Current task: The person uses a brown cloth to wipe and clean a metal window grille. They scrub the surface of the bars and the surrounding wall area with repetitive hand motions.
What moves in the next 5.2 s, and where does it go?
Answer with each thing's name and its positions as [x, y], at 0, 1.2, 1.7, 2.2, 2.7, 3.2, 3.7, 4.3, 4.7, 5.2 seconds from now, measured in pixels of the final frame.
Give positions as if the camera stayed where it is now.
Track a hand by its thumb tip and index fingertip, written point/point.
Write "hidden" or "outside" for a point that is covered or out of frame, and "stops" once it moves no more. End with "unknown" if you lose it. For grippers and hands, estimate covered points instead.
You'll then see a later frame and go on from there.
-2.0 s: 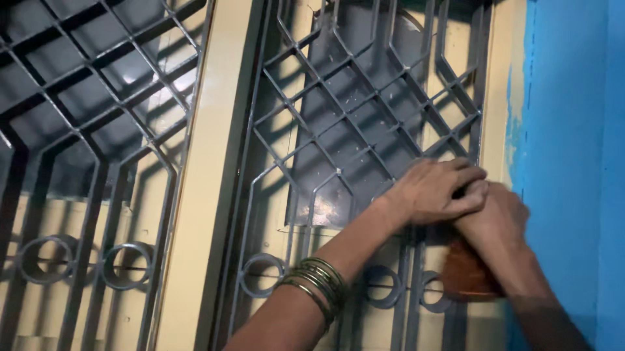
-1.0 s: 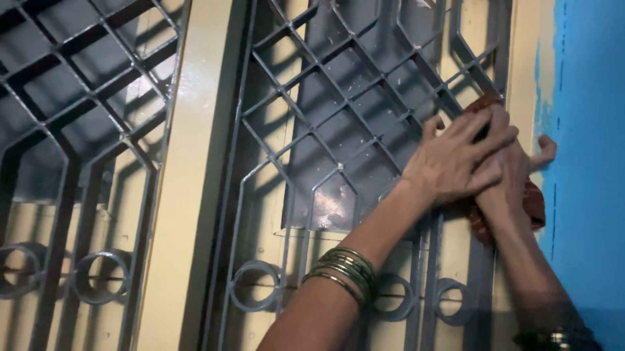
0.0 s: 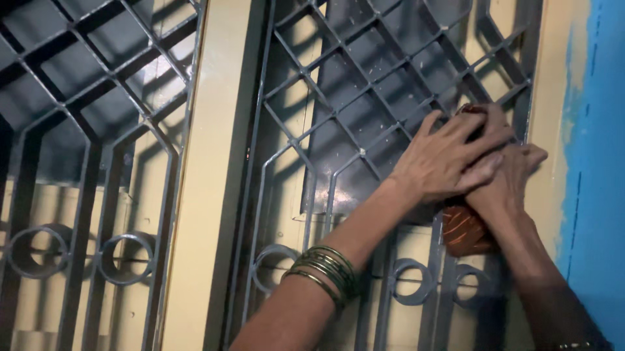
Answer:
brown striped cloth: [471, 200] [451, 184] [458, 152] [429, 187] [429, 164] [464, 203] [465, 200] [459, 230] [406, 187] [389, 245]
left hand: [494, 170]/[507, 133] [464, 152]/[474, 110] [472, 203]/[478, 155] [434, 160]/[441, 116] [419, 194]/[421, 144] [495, 226]/[487, 173] [490, 233]/[489, 184] [508, 268]/[508, 201] [404, 221]/[409, 181] [405, 308]/[409, 259]
right hand: [446, 156]/[477, 113] [426, 124]/[457, 84] [431, 176]/[454, 130] [395, 151]/[429, 101] [396, 172]/[413, 132] [433, 197]/[447, 174] [445, 215]/[461, 182] [455, 225]/[475, 190] [381, 211]/[390, 181] [358, 279]/[364, 259]

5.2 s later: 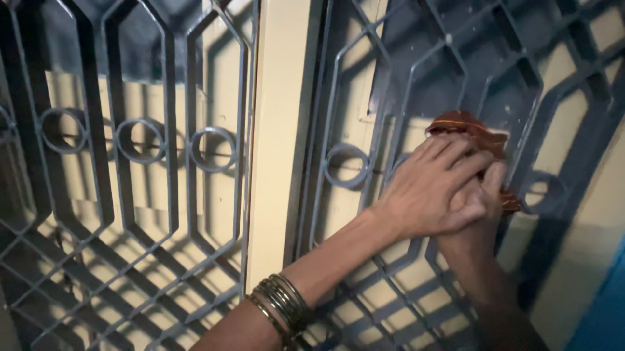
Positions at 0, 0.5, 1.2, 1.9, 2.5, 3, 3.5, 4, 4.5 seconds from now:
brown striped cloth: [471, 141] [588, 83] [538, 201] [572, 195] [569, 210] [579, 152] [556, 204] [502, 175] [541, 206]
left hand: [481, 201]/[493, 155] [614, 161]/[624, 98] [549, 264]/[555, 217] [572, 258]/[582, 210] [597, 283]/[601, 238] [573, 201]/[588, 165] [577, 281]/[590, 239] [497, 244]/[517, 202] [554, 292]/[564, 236]
right hand: [429, 176]/[438, 158] [550, 153]/[556, 130] [485, 234]/[517, 207] [543, 224]/[560, 203] [576, 262]/[564, 230] [554, 188]/[551, 167] [577, 270]/[568, 230] [469, 222]/[479, 193] [547, 262]/[532, 226]

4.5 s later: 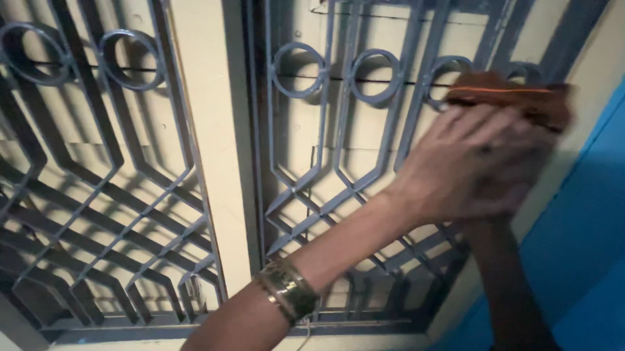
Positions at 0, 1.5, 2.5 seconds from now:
brown striped cloth: [510, 105] [513, 180] [611, 100]
left hand: [511, 192]/[528, 134] [501, 225]/[527, 192] [577, 166]/[606, 98]
right hand: [511, 165]/[500, 130] [501, 159]/[525, 135] [590, 121]/[595, 93]

